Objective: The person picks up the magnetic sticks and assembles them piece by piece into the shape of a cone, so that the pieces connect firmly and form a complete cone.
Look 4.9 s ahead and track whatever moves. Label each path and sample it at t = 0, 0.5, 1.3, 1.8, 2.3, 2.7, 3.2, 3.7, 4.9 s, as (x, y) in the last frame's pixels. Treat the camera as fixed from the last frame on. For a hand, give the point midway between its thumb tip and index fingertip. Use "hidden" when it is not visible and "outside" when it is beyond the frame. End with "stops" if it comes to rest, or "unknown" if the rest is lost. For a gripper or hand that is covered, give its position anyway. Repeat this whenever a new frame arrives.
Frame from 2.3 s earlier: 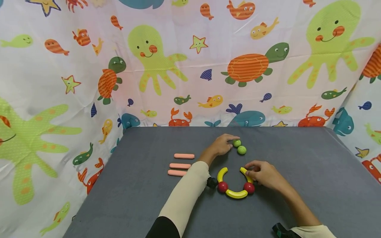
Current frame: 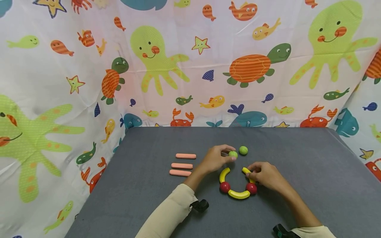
green magnetic ball: (233, 155) (233, 161) (236, 166) stops
left hand: (236, 153) (236, 160) (238, 165) (235, 165) (229, 169) (227, 170) (229, 167) (231, 167) (212, 172)
right hand: (247, 172) (247, 171) (244, 170) (244, 170) (244, 170) (244, 170) (244, 170) (244, 170) (238, 164)

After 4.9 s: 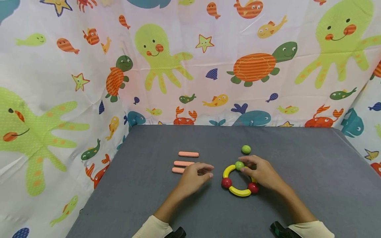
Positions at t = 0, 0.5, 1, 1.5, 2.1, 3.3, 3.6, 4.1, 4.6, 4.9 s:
green magnetic ball: (239, 166) (241, 166) (250, 171) (258, 177) (257, 180) (247, 184) stops
pink magnetic stick: (179, 171) (179, 171) (184, 171) (186, 172) (193, 164) (228, 152) (235, 151) (240, 153) (239, 153) (242, 153)
curved yellow magnetic stick: (228, 170) (228, 169) (237, 167) (247, 167) stops
curved yellow magnetic stick: (240, 192) (237, 193) (230, 186) (229, 177) (228, 171) (226, 166) stops
curved yellow magnetic stick: (251, 175) (253, 177) (255, 185) (252, 190) (246, 189) (233, 186) stops
red magnetic ball: (226, 183) (225, 182) (226, 173) (234, 165) (237, 163) stops
red magnetic ball: (253, 188) (252, 189) (245, 193) (238, 189) (232, 184) (222, 175) stops
left hand: (215, 171) (196, 168) (185, 169) (185, 173) (194, 166) (230, 156) (237, 155) (242, 156) (239, 156) (226, 157)
right hand: (240, 163) (240, 165) (247, 168) (254, 174) (255, 178) (247, 182) stops

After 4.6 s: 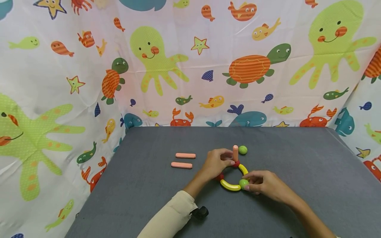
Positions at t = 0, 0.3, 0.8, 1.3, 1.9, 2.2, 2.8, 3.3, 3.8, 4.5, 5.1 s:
green magnetic ball: (244, 184) (244, 184) (247, 184) (247, 184) (245, 185) (244, 185) (241, 187) (237, 187) stops
pink magnetic stick: (182, 165) (182, 165) (182, 165) (182, 165) (181, 165) (182, 166) (191, 163) (206, 159) (216, 158) stops
curved yellow magnetic stick: (230, 186) (230, 186) (232, 186) (233, 186) (230, 186) (229, 186) (226, 185) (222, 183) stops
left hand: (235, 157) (223, 158) (197, 160) (182, 163) (179, 163) (181, 164) (190, 162) (207, 163) (218, 160) (220, 165) (220, 168)
right hand: (243, 182) (243, 182) (245, 182) (246, 182) (245, 183) (244, 183) (242, 186) (237, 187) (237, 186) (237, 185) (239, 162)

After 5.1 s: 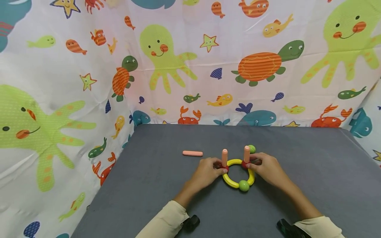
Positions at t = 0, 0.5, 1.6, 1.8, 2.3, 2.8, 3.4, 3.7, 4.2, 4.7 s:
green magnetic ball: (243, 186) (242, 186) (230, 182) (227, 179) (223, 173) stops
pink magnetic stick: (246, 154) (249, 156) (255, 168) (254, 170) (249, 171) stops
pink magnetic stick: (224, 158) (226, 156) (236, 152) (238, 151) (241, 151) stops
curved yellow magnetic stick: (252, 175) (252, 178) (243, 188) (240, 187) (233, 185) stops
curved yellow magnetic stick: (235, 161) (236, 162) (247, 165) stops
curved yellow magnetic stick: (230, 182) (229, 181) (226, 170) (225, 169) hidden hidden (228, 161) stops
red magnetic ball: (246, 165) (248, 166) (254, 178) (253, 181) (248, 182) stops
red magnetic ball: (224, 169) (225, 168) (236, 162) (238, 161) stops
left hand: (227, 167) (228, 165) (236, 159) (238, 159) (241, 158) (238, 157) (214, 153) (200, 149) (195, 151) (195, 155)
right hand: (247, 161) (248, 163) (254, 176) (251, 178) (248, 183) stops

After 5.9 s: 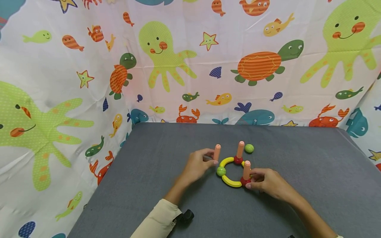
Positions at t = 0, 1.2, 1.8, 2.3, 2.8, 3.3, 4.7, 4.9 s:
green magnetic ball: (249, 148) (249, 148) (249, 148) (249, 148) (249, 149) (250, 152) (242, 142) (242, 142)
pink magnetic stick: (217, 153) (224, 159) stops
left hand: (219, 157) (226, 162) stops
right hand: (246, 182) (246, 181) (252, 165) (251, 145) (248, 148) (249, 150) (243, 141) (243, 141)

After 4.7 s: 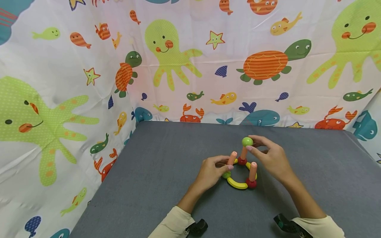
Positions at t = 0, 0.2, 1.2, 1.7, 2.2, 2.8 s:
green magnetic ball: (247, 142) (247, 142) (240, 149) stops
right hand: (248, 141) (248, 141) (241, 149) (241, 150) (250, 163) (251, 166)

